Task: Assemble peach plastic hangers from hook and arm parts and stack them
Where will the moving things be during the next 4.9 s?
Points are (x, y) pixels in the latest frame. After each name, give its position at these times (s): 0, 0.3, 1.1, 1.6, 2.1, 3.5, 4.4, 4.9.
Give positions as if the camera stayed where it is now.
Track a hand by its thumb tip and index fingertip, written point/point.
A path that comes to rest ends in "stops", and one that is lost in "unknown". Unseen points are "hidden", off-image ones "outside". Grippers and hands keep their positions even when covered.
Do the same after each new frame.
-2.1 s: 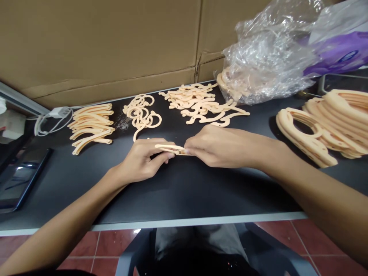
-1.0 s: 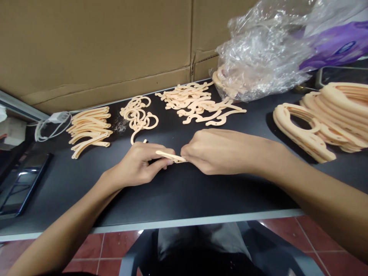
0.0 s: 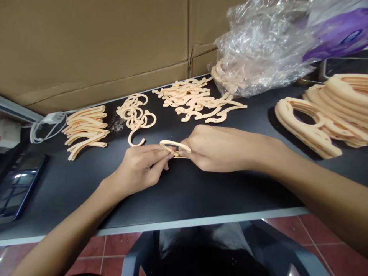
peach plastic hanger hook: (175, 144) (175, 146) (155, 121) (126, 87) (119, 93) (149, 99) (118, 80) (147, 101)
peach curved hanger arm: (182, 156) (182, 154) (187, 143) (162, 136) (142, 153) (94, 133) hidden hidden
peach curved hanger arm: hidden hidden hidden hidden hidden (136, 173) (155, 147) (167, 128)
left hand: (171, 157)/(175, 162) (173, 159)/(177, 162) (165, 144)/(166, 150) (141, 122)/(153, 125) (95, 107)/(129, 137) (148, 132)/(146, 132) (130, 118)/(129, 123) (147, 133)/(143, 136)
right hand: (188, 151)/(193, 162) (186, 152)/(196, 161) (186, 148)/(188, 153) (174, 137)/(170, 146) (164, 156)/(156, 157) (158, 167)/(164, 171) (160, 148)/(164, 149) (170, 128)/(171, 131)

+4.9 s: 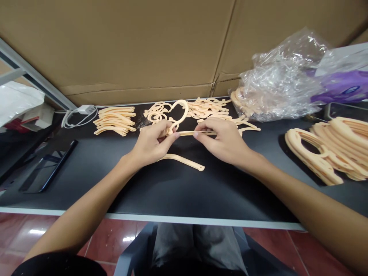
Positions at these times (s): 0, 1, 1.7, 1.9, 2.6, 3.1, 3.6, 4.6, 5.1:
peach plastic hanger hook: (183, 109) (191, 109) (189, 113) (192, 118) (189, 127) (197, 123) (200, 132) (146, 89) (157, 91)
peach curved hanger arm: (193, 133) (189, 136) (192, 138) (194, 140) (192, 142) (194, 146) (197, 149) (183, 114) (192, 123)
peach curved hanger arm: (182, 159) (182, 159) (182, 159) (182, 159) (182, 159) (182, 159) (182, 159) (177, 157) (188, 137)
left hand: (177, 134)/(172, 137) (180, 136)/(186, 133) (181, 138)/(186, 135) (184, 141)/(190, 138) (183, 143)/(191, 143) (187, 149)/(195, 147) (188, 150)/(201, 148) (162, 114)/(165, 117) (166, 120)/(169, 116)
right hand: (195, 134)/(195, 137) (190, 139)/(183, 137) (194, 138)/(192, 146) (194, 140)/(193, 149) (198, 141)/(202, 152) (200, 147)/(208, 157) (199, 146)/(206, 158) (185, 160)/(183, 158) (192, 146)/(192, 146)

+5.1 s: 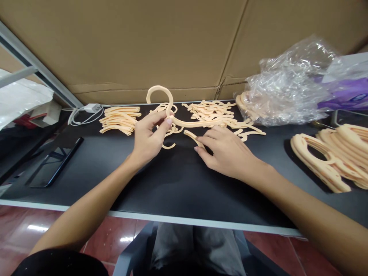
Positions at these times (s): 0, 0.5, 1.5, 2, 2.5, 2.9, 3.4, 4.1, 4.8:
peach plastic hanger hook: (165, 92) (169, 94) (175, 97) (188, 110) (178, 102) (162, 91) (159, 89) (155, 88) (151, 96)
peach curved hanger arm: (198, 124) (207, 133) (210, 143) (213, 149) (203, 142) (200, 124) (197, 122) (196, 124) (193, 126)
peach notched hanger end piece: hidden hidden (230, 132) (227, 131) (232, 131) (240, 113) (248, 134) (225, 135) (232, 121)
left hand: (173, 121)/(176, 117) (178, 125)/(179, 125) (183, 129)/(183, 128) (190, 138)/(190, 139) (183, 131)/(182, 130) (174, 119)/(172, 119) (171, 118)/(170, 117) (166, 117)/(167, 116) (165, 115)/(149, 112)
right hand: (197, 148)/(196, 147) (223, 139)/(228, 143) (228, 133)/(226, 137) (226, 127)/(227, 135) (227, 103)/(225, 112) (244, 91)/(239, 100) (220, 114)/(224, 116) (215, 131)/(220, 137) (212, 123)/(224, 137)

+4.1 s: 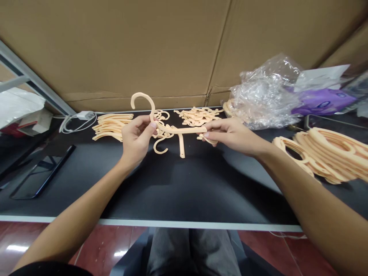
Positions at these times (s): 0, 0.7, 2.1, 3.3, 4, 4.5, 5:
peach plastic hanger hook: (147, 98) (142, 105) (124, 161) (123, 163) (123, 163) (120, 162) (120, 160)
peach curved hanger arm: (185, 130) (183, 132) (176, 151) (169, 154) (170, 155) (169, 157) (172, 158)
peach notched hanger end piece: (212, 140) (217, 127) (208, 141) (196, 157) (196, 159) (194, 159) (193, 150)
left hand: (157, 124)/(158, 123) (156, 122)/(140, 120) (184, 150)/(181, 161) (185, 155)/(187, 163) (186, 158)/(186, 162) (185, 162)/(189, 160) (185, 159)/(186, 162)
right hand: (203, 136)/(208, 142) (200, 129)/(211, 142) (191, 149)/(192, 156) (189, 158)/(206, 167) (191, 158)/(205, 167) (192, 158)/(209, 164) (189, 152)/(205, 161)

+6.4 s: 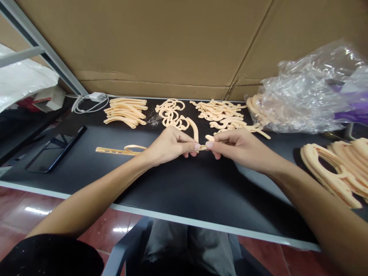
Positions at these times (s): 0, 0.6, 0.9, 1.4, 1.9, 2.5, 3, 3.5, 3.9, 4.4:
peach plastic hanger hook: (134, 146) (134, 150) (134, 153) (137, 145) (139, 136) (142, 131) (142, 132) (144, 129) (144, 119) (174, 22)
peach curved hanger arm: (118, 152) (121, 154) (123, 154) (125, 150) (126, 148) (129, 146) (130, 146) (134, 144) (135, 144) (139, 85)
peach curved hanger arm: (184, 149) (185, 152) (184, 154) (183, 155) (184, 156) (184, 156) (185, 155) (186, 154) (181, 144) (185, 110)
peach notched hanger end piece: (212, 141) (211, 153) (209, 156) (209, 157) (207, 158) (206, 158) (205, 160) (208, 158) (215, 150) (220, 138)
left hand: (203, 149)/(200, 154) (201, 151)/(199, 158) (201, 154)/(198, 161) (201, 155)/(196, 164) (198, 156)/(194, 165) (198, 156)/(196, 164) (202, 163)/(205, 162) (200, 158)/(203, 161) (201, 150)/(209, 148) (202, 138)/(203, 134)
right hand: (205, 146)/(219, 159) (210, 155)/(219, 166) (210, 156)/(221, 167) (208, 156)/(221, 168) (207, 159)/(220, 171) (209, 162)/(223, 172) (209, 163)/(223, 175) (210, 160)/(225, 175) (209, 151)/(221, 162) (215, 141)/(215, 148)

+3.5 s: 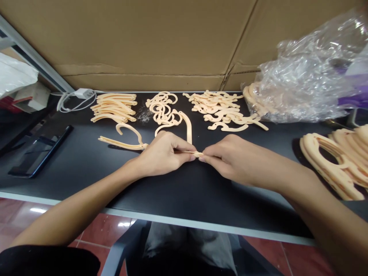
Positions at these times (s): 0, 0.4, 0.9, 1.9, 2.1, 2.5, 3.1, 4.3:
peach plastic hanger hook: (130, 127) (127, 116) outside (143, 44) (161, 64) (169, 83) (151, 121) (140, 116)
peach curved hanger arm: (120, 144) (119, 145) (117, 77) (229, 80) (214, 103) (204, 125) (196, 146) (197, 155)
peach curved hanger arm: (178, 151) (170, 142) (173, 104) (171, 128) (178, 133) (173, 125) (126, 164) (127, 145)
peach notched hanger end piece: (201, 155) (208, 145) (213, 133) (134, 182) (125, 182) (109, 177) (86, 170) (89, 137)
peach notched hanger end piece: hidden hidden hidden hidden hidden hidden (229, 125) (214, 124)
left hand: (193, 155)/(196, 158) (192, 147)/(201, 144) (192, 134)/(194, 130) (184, 141)/(160, 149) (192, 141)/(165, 158) (181, 128)/(163, 136) (187, 145)/(196, 137) (195, 156)/(191, 153)
right hand: (204, 157)/(219, 172) (201, 147)/(214, 158) (207, 137)/(208, 144) (236, 105)/(245, 71) (229, 109)/(228, 91) (210, 127)/(207, 131) (195, 150)/(194, 155) (211, 131)/(207, 131)

